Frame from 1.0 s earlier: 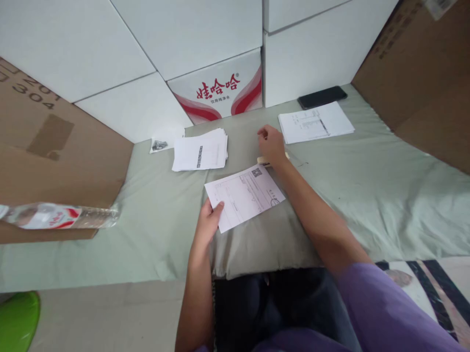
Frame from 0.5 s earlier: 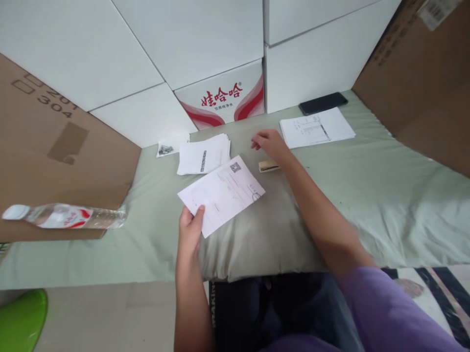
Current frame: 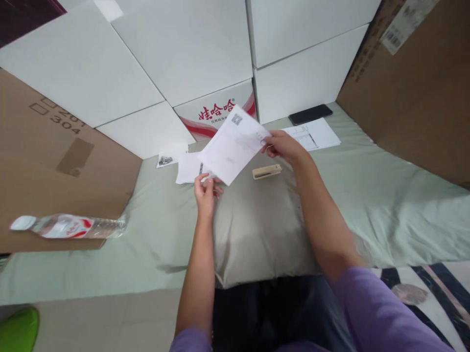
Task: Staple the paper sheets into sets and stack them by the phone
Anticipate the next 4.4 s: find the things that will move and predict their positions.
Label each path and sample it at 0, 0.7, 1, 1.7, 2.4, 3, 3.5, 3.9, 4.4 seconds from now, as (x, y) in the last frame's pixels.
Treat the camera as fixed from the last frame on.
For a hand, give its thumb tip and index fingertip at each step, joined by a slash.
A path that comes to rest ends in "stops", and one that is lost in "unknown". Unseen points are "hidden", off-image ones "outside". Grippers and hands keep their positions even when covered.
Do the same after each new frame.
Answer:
paper set with QR code: (234, 145) (306, 132) (305, 134) (299, 139) stops
paper set with black title stripe: (191, 167) (191, 167) (191, 167) (191, 167) (198, 164) (224, 153) (254, 133) (243, 137) (242, 137)
left hand: (213, 177)/(207, 176) (223, 182)/(220, 181) (224, 183)/(221, 181) (220, 183)/(219, 172) (213, 172)/(214, 168) (226, 175)/(224, 163) (214, 176)/(219, 171) (219, 177)/(217, 170) (216, 173)/(220, 168)
right hand: (261, 141)/(263, 141) (331, 146)/(326, 142) (330, 145)/(325, 143) (292, 122)/(295, 118) (270, 113)/(272, 113) unknown

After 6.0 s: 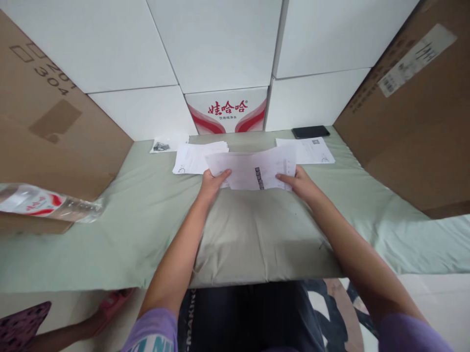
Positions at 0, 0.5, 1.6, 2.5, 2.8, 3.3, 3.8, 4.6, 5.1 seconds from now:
paper set with black title stripe: (258, 169) (264, 183) (262, 183) (251, 187) (233, 202) stops
left hand: (230, 169)/(227, 166) (243, 183)/(240, 173) (238, 176)/(239, 179) (225, 183)/(226, 180) (210, 199)/(210, 197) (209, 197)/(210, 193) (211, 196)/(212, 192) (212, 197)/(214, 199) (212, 199)/(214, 201)
right hand: (275, 175)/(274, 168) (281, 185)/(278, 179) (279, 181)/(276, 184) (272, 187)/(269, 182) (275, 182)/(276, 176) (281, 177)/(284, 172) (272, 177)/(272, 179) (257, 162)/(257, 165) (256, 160)/(257, 165)

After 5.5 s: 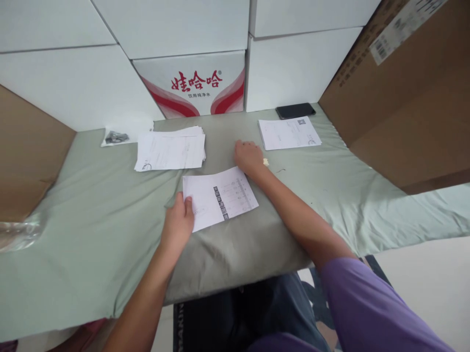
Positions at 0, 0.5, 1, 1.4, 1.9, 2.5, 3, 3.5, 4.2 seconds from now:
paper set with black title stripe: (220, 198) (217, 197) (211, 198) (184, 181) (334, 78) (317, 111) (300, 122) (295, 128) (295, 128)
paper set with printed form and circle mark: (170, 151) (170, 151) (170, 151) (170, 151) (170, 151) (170, 151) (170, 151) (170, 151) (206, 141)
left hand: (190, 199)/(191, 201) (189, 197)/(191, 199) (181, 196)/(183, 194) (153, 194)/(154, 187) (177, 194)/(177, 193) (181, 195)/(183, 195) (184, 196)/(185, 196) (188, 180)/(187, 173) (202, 159)/(208, 146)
right hand: (239, 148)/(238, 149) (237, 150)/(234, 147) (230, 152)/(229, 156) (219, 154)/(223, 164) (316, 111)/(309, 115) (319, 122)/(312, 126) (314, 130)/(315, 123) (320, 129)/(326, 122) (246, 115)/(247, 129)

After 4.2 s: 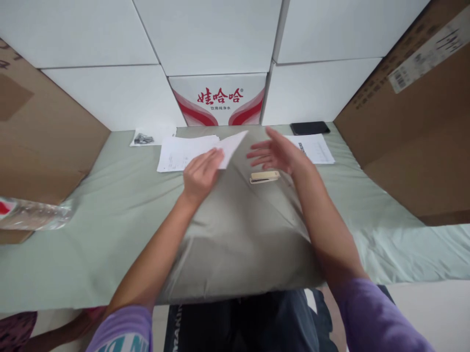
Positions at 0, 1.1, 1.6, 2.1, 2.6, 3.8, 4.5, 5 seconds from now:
paper set with printed form and circle mark: (224, 152) (269, 131) (264, 134) (262, 134) (253, 140) (236, 195) (240, 201) (242, 202)
white sheet with faint handwriting: (180, 152) (189, 150) (190, 151) (194, 158) (193, 155) (217, 165) (201, 189) hidden
left hand: (218, 168)/(225, 156) (201, 165)/(203, 166) (200, 167)/(204, 165) (183, 160)/(161, 160) (179, 163)/(173, 165) (212, 200)/(213, 188) (218, 207)/(217, 198) (224, 207)/(225, 202)
right hand: (263, 132)/(263, 144) (277, 120)/(277, 113) (270, 124)/(271, 116) (266, 123)/(267, 116) (257, 127)/(259, 119) (262, 184)/(259, 179) (271, 194)/(267, 184) (264, 199)/(259, 197)

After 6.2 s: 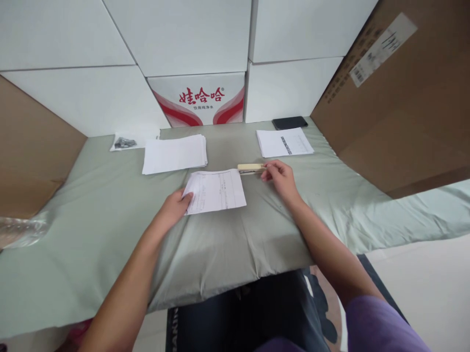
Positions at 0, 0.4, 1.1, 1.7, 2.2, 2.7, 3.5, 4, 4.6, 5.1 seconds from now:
paper set with printed form and circle mark: (215, 191) (218, 193) (218, 194) (221, 202) (223, 202) (215, 196) (233, 133) (292, 121) (284, 135) (281, 137)
left hand: (195, 193)/(196, 196) (196, 194)/(199, 198) (196, 194)/(198, 193) (201, 203)/(205, 201) (201, 202)/(205, 201) (196, 195)/(198, 193) (185, 181)/(189, 175) (191, 182)/(196, 181) (194, 184)/(198, 182) (196, 185)/(199, 183)
right hand: (266, 164)/(264, 168) (265, 159)/(262, 162) (238, 153)/(236, 152) (243, 153)/(238, 152) (235, 153)/(232, 154) (240, 151)/(236, 153) (262, 141)/(257, 141) (317, 138)/(316, 140) (309, 143)/(305, 144) (308, 144)/(312, 140)

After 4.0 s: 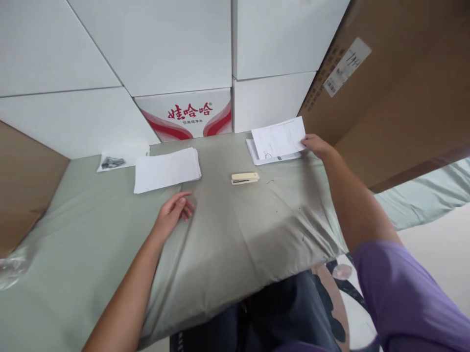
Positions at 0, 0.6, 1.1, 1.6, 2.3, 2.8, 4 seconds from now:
paper set with printed form and circle mark: (279, 138) (273, 147) (269, 150) stops
plain white sheet: (167, 170) (167, 170) (167, 170) (167, 170) (167, 168) (198, 164) (226, 154)
left hand: (187, 198)/(191, 195) (190, 199)/(193, 196) (192, 200)/(194, 197) (186, 195)/(187, 193) (185, 179)/(191, 172) (185, 172)/(194, 166) (186, 181)/(189, 173)
right hand: (302, 143)/(302, 145) (296, 147)/(293, 149) (296, 149)/(298, 145) (214, 198)/(214, 197) (206, 211)/(207, 213) (218, 170)/(211, 181) (243, 151)/(240, 147)

